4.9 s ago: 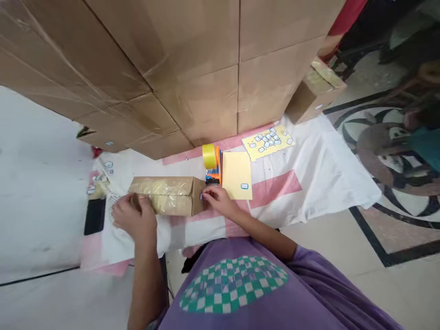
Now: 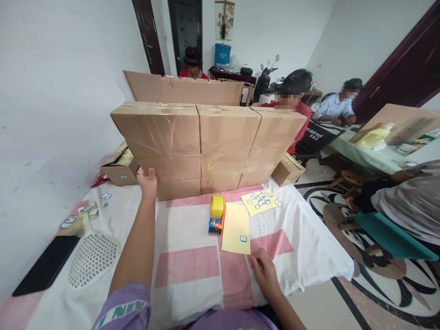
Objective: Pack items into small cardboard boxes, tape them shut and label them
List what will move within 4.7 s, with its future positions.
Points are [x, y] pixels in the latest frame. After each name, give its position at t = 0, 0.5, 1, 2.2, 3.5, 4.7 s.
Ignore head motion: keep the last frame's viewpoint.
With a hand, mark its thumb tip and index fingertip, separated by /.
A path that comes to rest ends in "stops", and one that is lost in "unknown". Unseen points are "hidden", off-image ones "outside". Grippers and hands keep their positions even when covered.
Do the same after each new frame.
small cardboard box with torn flap: [120, 167] [122, 159] [105, 179] [165, 246] [177, 266] [178, 213]
left hand: [152, 168]/[152, 162] [131, 161]/[113, 161] [105, 206]/[76, 185] [142, 279]/[137, 249] [156, 231]/[155, 231] [71, 155]/[74, 155]
right hand: [253, 256]/[254, 265] [242, 277]/[243, 284] [228, 249]/[227, 245] [154, 310]/[142, 265] [169, 300]/[150, 289] unknown

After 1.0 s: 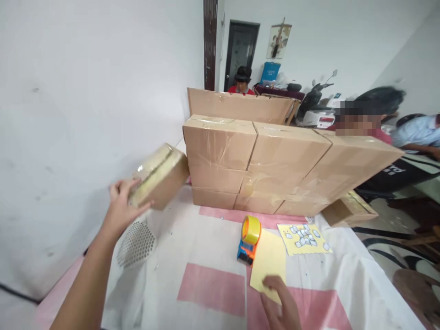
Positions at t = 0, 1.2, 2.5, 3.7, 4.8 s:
small cardboard box with torn flap: [160, 177] [203, 272] [207, 300] [213, 225] [213, 225]
small cardboard box with notched flaps: hidden hidden hidden [151, 131] [162, 212]
left hand: [156, 202]/[142, 179] [175, 292]/[173, 252] [192, 240]/[189, 238] [144, 154]/[145, 154] unknown
right hand: [263, 292]/[261, 285] outside/[186, 286] [193, 327]/[180, 306] unknown

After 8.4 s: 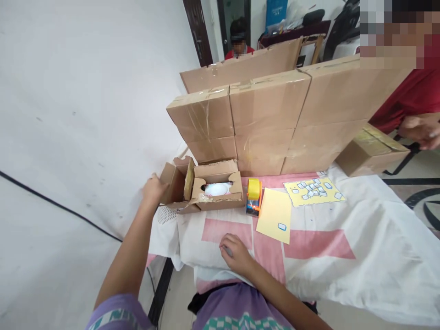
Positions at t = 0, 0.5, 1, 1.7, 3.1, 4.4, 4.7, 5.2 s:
small cardboard box with torn flap: [217, 186] [217, 186] [217, 186] [213, 201] [212, 208] [216, 208] [216, 206] [217, 205]
small cardboard box with notched flaps: [177, 182] [174, 173] [172, 174] stops
red snack packet: [169, 160] [176, 177] hidden hidden hidden hidden hidden hidden
tape dispenser with yellow tape roll: [254, 195] [254, 195] [254, 195] [254, 195] [258, 208] [271, 223] [268, 222] [268, 220]
left hand: [171, 182]/[165, 176] [160, 169]/[154, 165] unknown
right hand: [222, 248]/[219, 250] [255, 242]/[252, 245] [261, 225]/[260, 225] [236, 200]/[239, 182] [269, 204]/[260, 200] [287, 207]/[283, 213] stops

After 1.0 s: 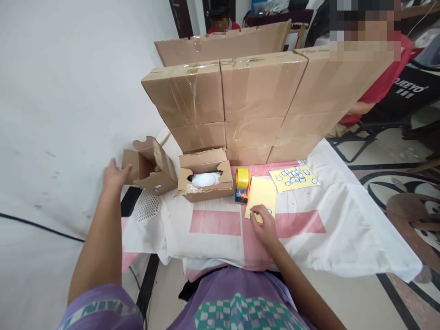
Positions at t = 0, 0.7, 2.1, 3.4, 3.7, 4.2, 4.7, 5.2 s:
small cardboard box with torn flap: [206, 176] [203, 193] [202, 200] [207, 199] [205, 197] [206, 196] [201, 195] [201, 195]
tape dispenser with yellow tape roll: [242, 184] [242, 184] [250, 197] [261, 210] [257, 209] [259, 207] [249, 209] [249, 207]
right hand: [251, 212]/[250, 212] [226, 190]/[229, 172] [262, 192]/[252, 189] [276, 194]/[271, 200] [272, 194]/[267, 202] [274, 194]/[268, 201] [258, 201]/[250, 198] [259, 204]/[251, 198]

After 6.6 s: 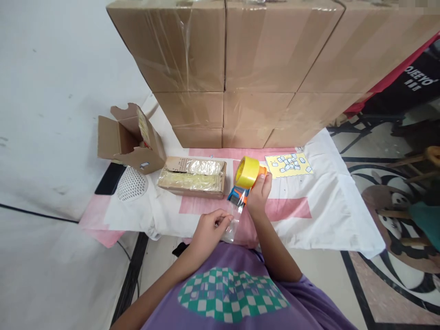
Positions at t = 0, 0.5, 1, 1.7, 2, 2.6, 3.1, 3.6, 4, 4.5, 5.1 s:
small cardboard box with notched flaps: [132, 141] [132, 141] [132, 141] [132, 141] [134, 140] [138, 151] [145, 153] [150, 151] stops
tape dispenser with yellow tape roll: [246, 181] [292, 186] [234, 163] [231, 159] stops
strip of clear tape: [232, 226] [210, 237] [168, 200] [182, 188] [170, 165] [117, 100] [139, 116] [137, 121] [139, 141] [139, 144] [143, 146]
left hand: [232, 217]/[230, 228] [211, 223]/[212, 230] [168, 195]/[171, 193] [145, 177]/[134, 165] [131, 148]/[118, 133] [137, 170]/[139, 158] [145, 169]/[106, 151] [151, 163]/[150, 154] stops
right hand: [263, 174]/[256, 176] [305, 177]/[291, 184] [240, 152]/[241, 157] [183, 186]/[184, 193] [175, 167]/[177, 173] [122, 107]/[111, 92] [138, 120]/[137, 112] [133, 115]/[133, 118] [142, 138]/[144, 140] [141, 143]/[148, 143] [144, 143]/[144, 138]

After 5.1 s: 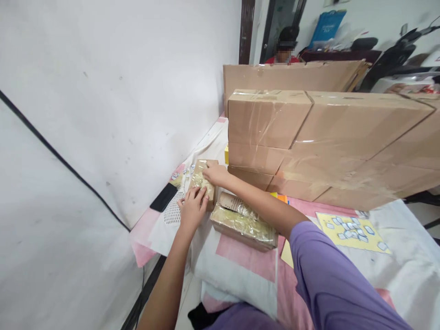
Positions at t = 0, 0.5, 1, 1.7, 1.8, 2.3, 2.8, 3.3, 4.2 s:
plain yellow backing sheet: [287, 254] [287, 254] [287, 254] [312, 253] stops
small blue-bordered white label: [312, 263] [312, 263] [312, 263] [315, 277] [319, 283] [340, 302] outside outside outside
left hand: [206, 195]/[206, 187] [206, 193]/[206, 186] [279, 267]/[285, 256] [311, 277]/[309, 272] [314, 281]/[310, 279] [328, 294]/[322, 299] [343, 319]/[350, 326] outside [325, 324]/outside
right hand: [204, 176]/[204, 171] [282, 198]/[274, 198] [345, 279]/[341, 274] [320, 273]/[316, 278] [326, 274]/[320, 272] [356, 311]/[344, 312] outside outside outside

